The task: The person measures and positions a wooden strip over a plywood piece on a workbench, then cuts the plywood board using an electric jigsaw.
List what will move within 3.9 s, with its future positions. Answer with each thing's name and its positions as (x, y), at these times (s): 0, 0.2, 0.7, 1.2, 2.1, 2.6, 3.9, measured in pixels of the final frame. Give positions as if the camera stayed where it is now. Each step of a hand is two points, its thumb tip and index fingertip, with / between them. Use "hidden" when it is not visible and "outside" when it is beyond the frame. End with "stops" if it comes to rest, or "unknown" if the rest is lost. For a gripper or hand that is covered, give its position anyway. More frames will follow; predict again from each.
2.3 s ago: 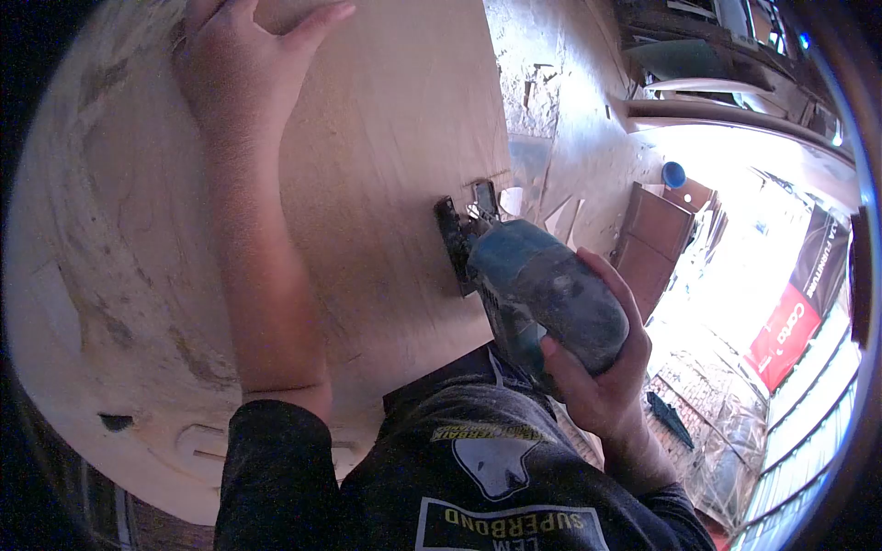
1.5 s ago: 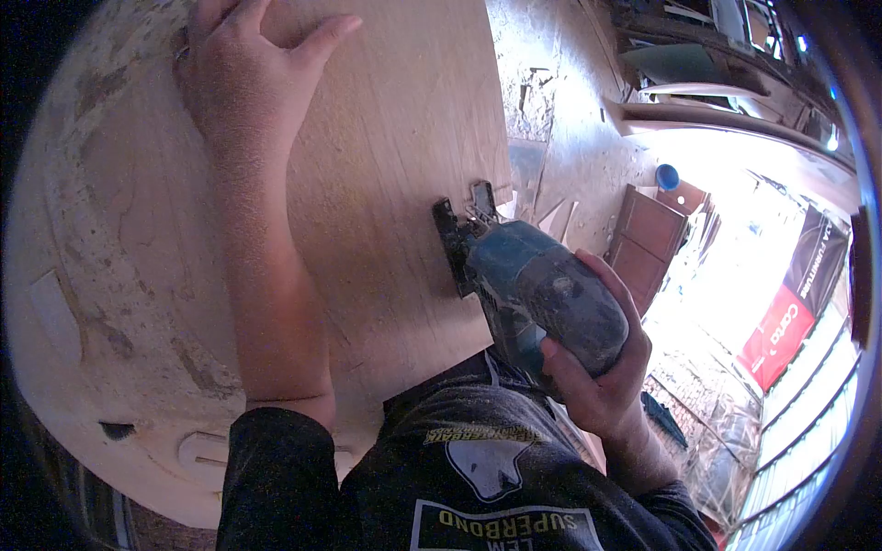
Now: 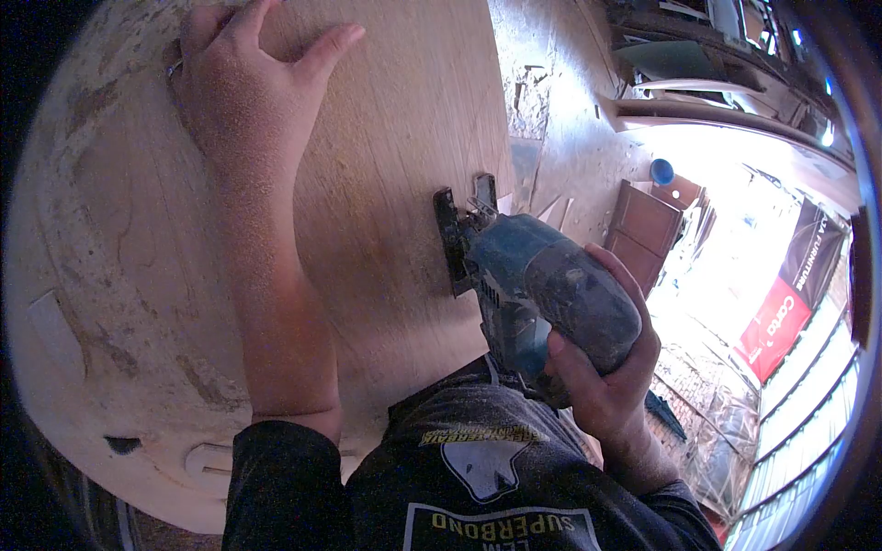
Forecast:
blue electric jigsaw: (540, 284) (538, 283) (539, 281) (536, 272) (533, 257) (533, 250) (537, 218)
plywood board with curved cutout: (365, 234) (363, 232) (353, 234) (342, 224) (329, 212) (317, 204) (310, 176)
right hand: (557, 333)/(593, 249) (558, 333)/(592, 250) (565, 331)/(598, 246) (561, 320)/(596, 241) (566, 304)/(604, 228) (568, 295)/(606, 219) (583, 262)/(618, 196)

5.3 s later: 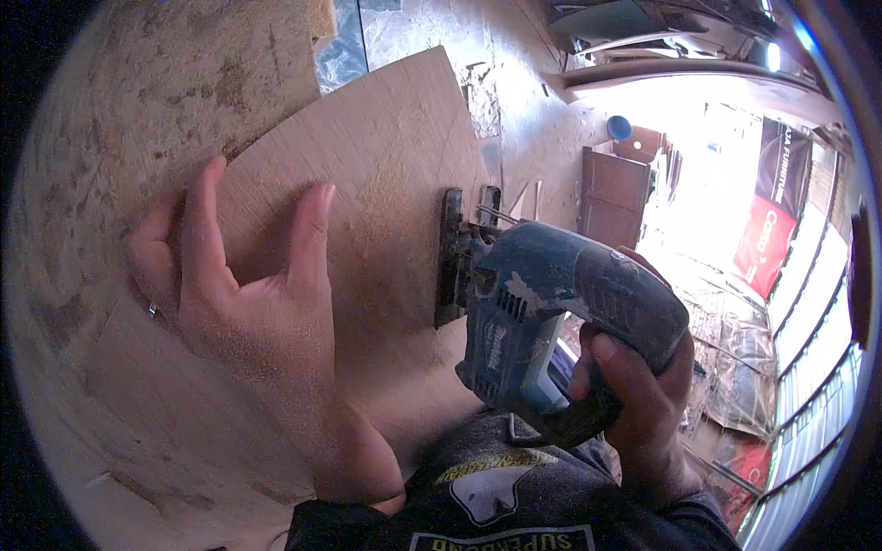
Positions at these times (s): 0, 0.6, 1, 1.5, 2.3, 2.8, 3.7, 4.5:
blue electric jigsaw: (554, 303) (566, 297) (568, 296) (569, 291) (573, 286) (571, 282) (572, 281) (566, 243)
plywood board with curved cutout: (345, 331) (349, 325) (348, 328) (345, 324) (344, 324) (340, 325) hidden (339, 296)
left hand: (308, 191)/(225, 157) (320, 191)/(224, 149) (327, 197)/(218, 149) (327, 199)/(211, 154) (322, 203)/(210, 156) (320, 210)/(206, 164) unknown
right hand: (605, 342)/(617, 259) (621, 333)/(626, 257) (625, 334)/(627, 257) (633, 318)/(628, 249) (642, 315)/(632, 241) (645, 308)/(631, 239) (650, 307)/(635, 264) (645, 256)/(625, 227)

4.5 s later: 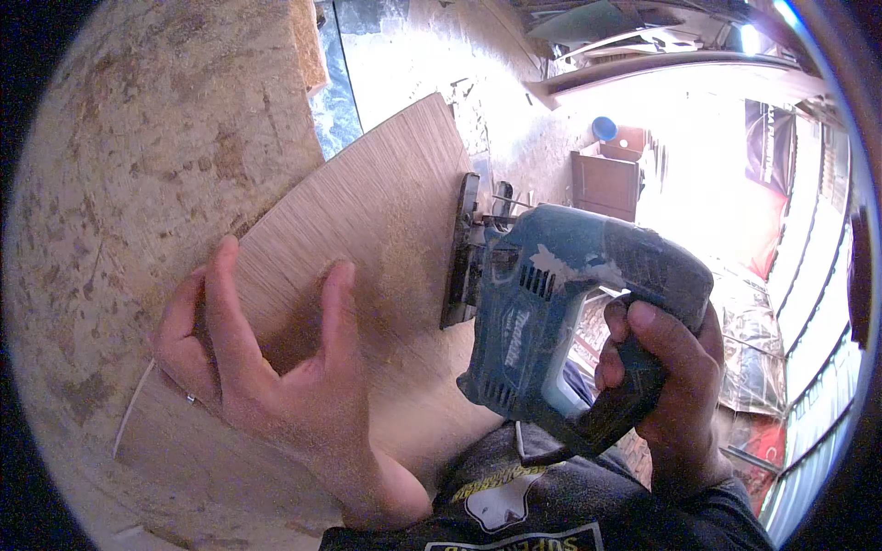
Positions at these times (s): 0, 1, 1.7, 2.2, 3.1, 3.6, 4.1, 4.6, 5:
blue electric jigsaw: (571, 293) (570, 286) (648, 273) (711, 271) (687, 209) (702, 255) (693, 297) (684, 284) (683, 200)
plywood board with curved cutout: (369, 366) (363, 371) (330, 412) (382, 407) (395, 412) outside outside (324, 407) (333, 355)
left hand: (331, 272)/(229, 241) (333, 277)/(223, 246) (316, 252)/(218, 231) (344, 242)/(243, 216) (491, 397)/(475, 378) (555, 521)/(519, 545) outside (342, 534)/(324, 526) (327, 492)/(295, 544)
right hand: (643, 304)/(624, 270) (655, 293)/(636, 275) (743, 222)/(705, 202) (758, 280)/(752, 268) (713, 198)/(710, 186) (729, 244)/(725, 235) (718, 288)/(716, 280) (712, 273)/(710, 268) (713, 184)/(709, 178)

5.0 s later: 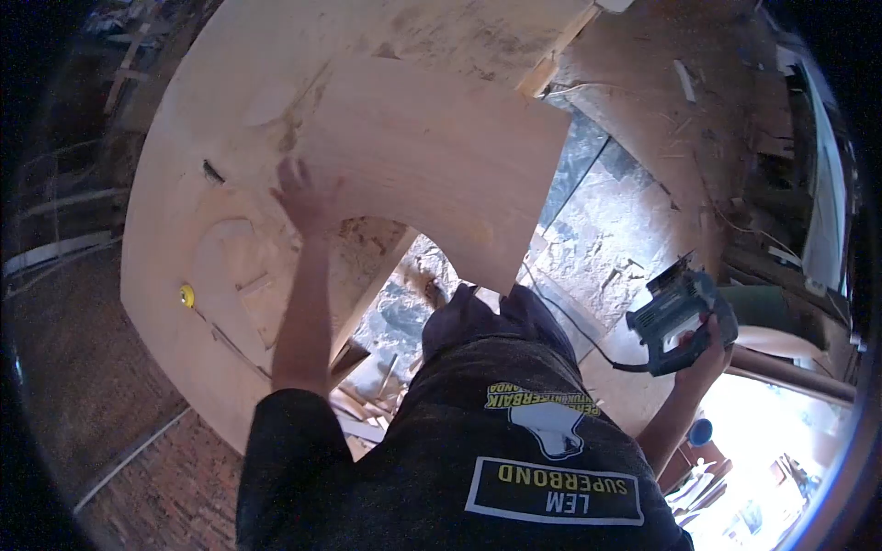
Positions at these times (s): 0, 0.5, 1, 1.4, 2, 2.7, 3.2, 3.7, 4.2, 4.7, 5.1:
blue electric jigsaw: (679, 315) (689, 301) (583, 387) (520, 368) (488, 325) (482, 320) (482, 318) stops
plywood board with curved cutout: (430, 154) (392, 142) (428, 156) (441, 160) (435, 169) (436, 177) stops
left hand: (338, 178)/(299, 157) (506, 232)/(487, 184) (343, 159)/(313, 148) (346, 146)/(319, 133) stops
right hand: (716, 316)/(716, 313) (723, 300)/(722, 294) (610, 387)/(632, 373) (522, 388)/(563, 349) (490, 340)/(518, 302) (485, 335)/(513, 295) (484, 336)/(513, 297) (482, 335)/(512, 295) (486, 335)/(513, 295) (488, 336)/(514, 297) (485, 331)/(512, 289)

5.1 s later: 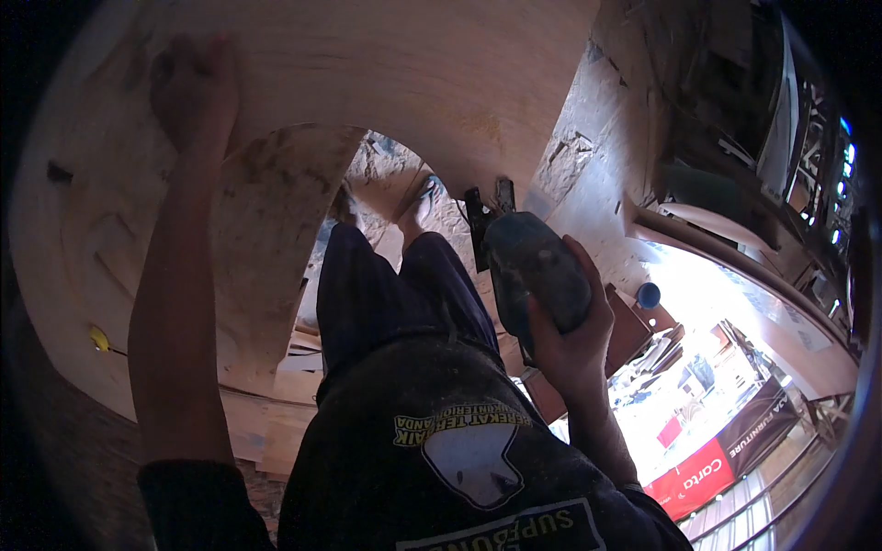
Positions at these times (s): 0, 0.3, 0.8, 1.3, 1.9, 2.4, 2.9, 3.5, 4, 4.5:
blue electric jigsaw: (529, 273) (530, 271) (528, 270) (528, 266) (525, 262) (526, 257) (525, 253) (525, 248) (522, 244) (520, 241)
right hand: (537, 299)/(569, 237) (535, 298)/(566, 235) (537, 294)/(563, 231) (539, 292)/(562, 226) (538, 287)/(561, 221) (540, 282)/(562, 217) (540, 277)/(560, 212) (540, 271)/(558, 203) (537, 268)/(555, 198) (536, 264)/(553, 192)

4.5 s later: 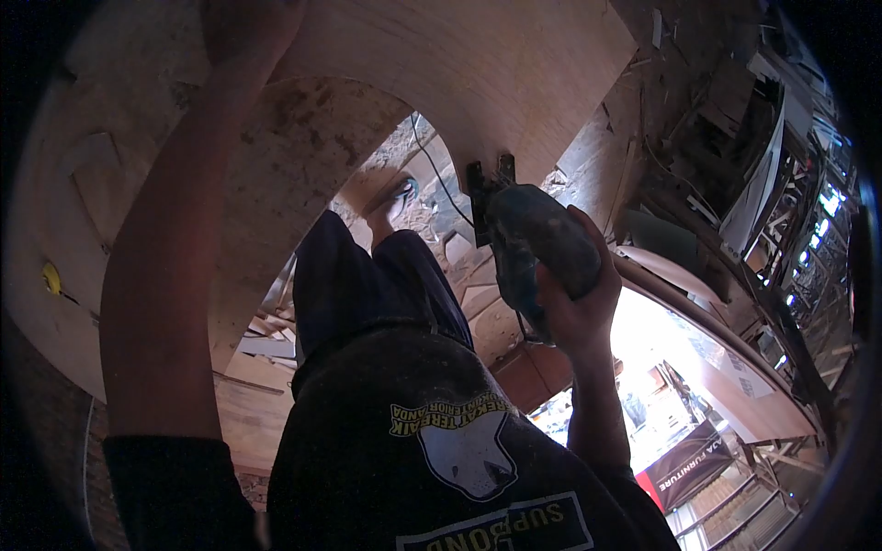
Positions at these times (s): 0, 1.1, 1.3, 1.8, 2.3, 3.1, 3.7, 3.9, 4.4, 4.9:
blue electric jigsaw: (535, 247) (532, 233) (532, 232) (531, 227) (527, 222) (522, 215) (521, 209) stops
plywood board with curved cutout: (455, 41) (456, 35) (454, 34) (453, 32) (449, 29) (446, 32) stops
right hand: (546, 269)/(570, 210) (543, 257)/(568, 197) (543, 255)/(568, 195) (544, 251)/(568, 187) (540, 248)/(564, 186) (536, 241)/(558, 175) (537, 235)/(554, 167) stops

